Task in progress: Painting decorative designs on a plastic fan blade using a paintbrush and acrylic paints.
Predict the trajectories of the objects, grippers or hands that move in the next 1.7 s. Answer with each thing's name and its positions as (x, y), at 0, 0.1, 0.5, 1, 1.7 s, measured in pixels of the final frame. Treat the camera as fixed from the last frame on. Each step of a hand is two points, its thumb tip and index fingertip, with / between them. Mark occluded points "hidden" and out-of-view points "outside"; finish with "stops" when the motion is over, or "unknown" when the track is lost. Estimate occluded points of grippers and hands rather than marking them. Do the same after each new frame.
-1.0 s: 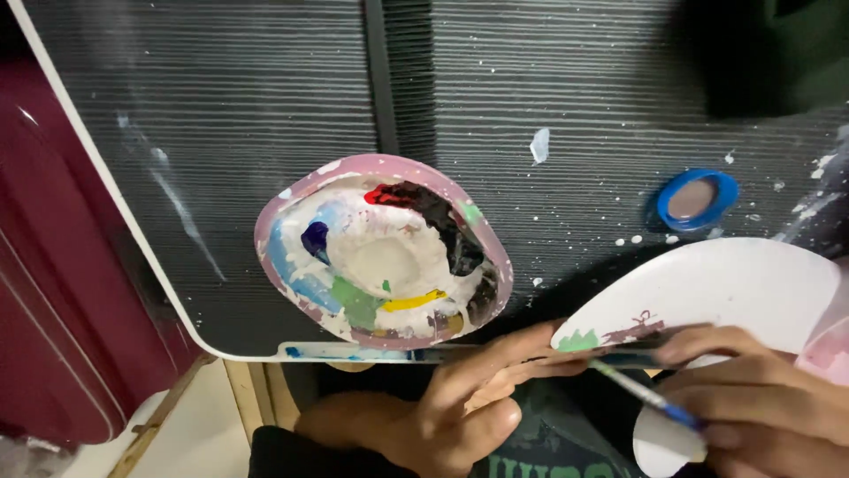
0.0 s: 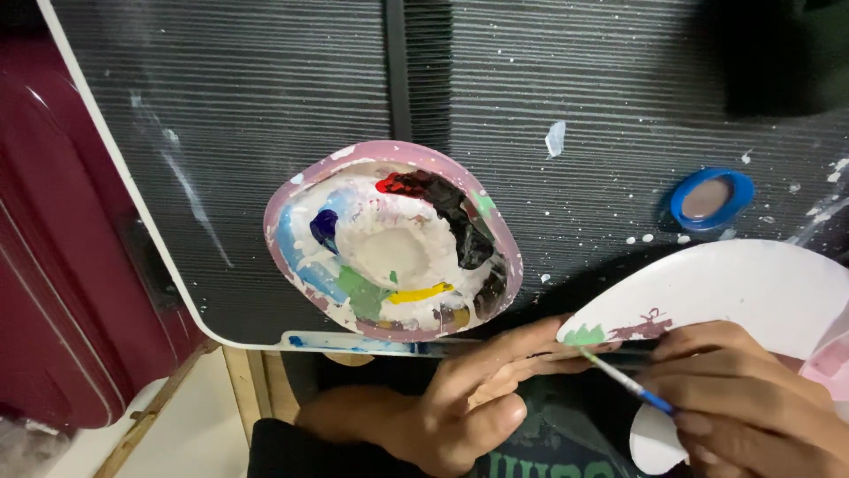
thin paintbrush with blue handle: (642, 393) (633, 388) (639, 397) (632, 395) (623, 388)
right hand: (673, 423)/(659, 398) (659, 443)/(640, 412) (672, 443)/(652, 428) (659, 440)/(641, 402) (646, 424)/(632, 395)

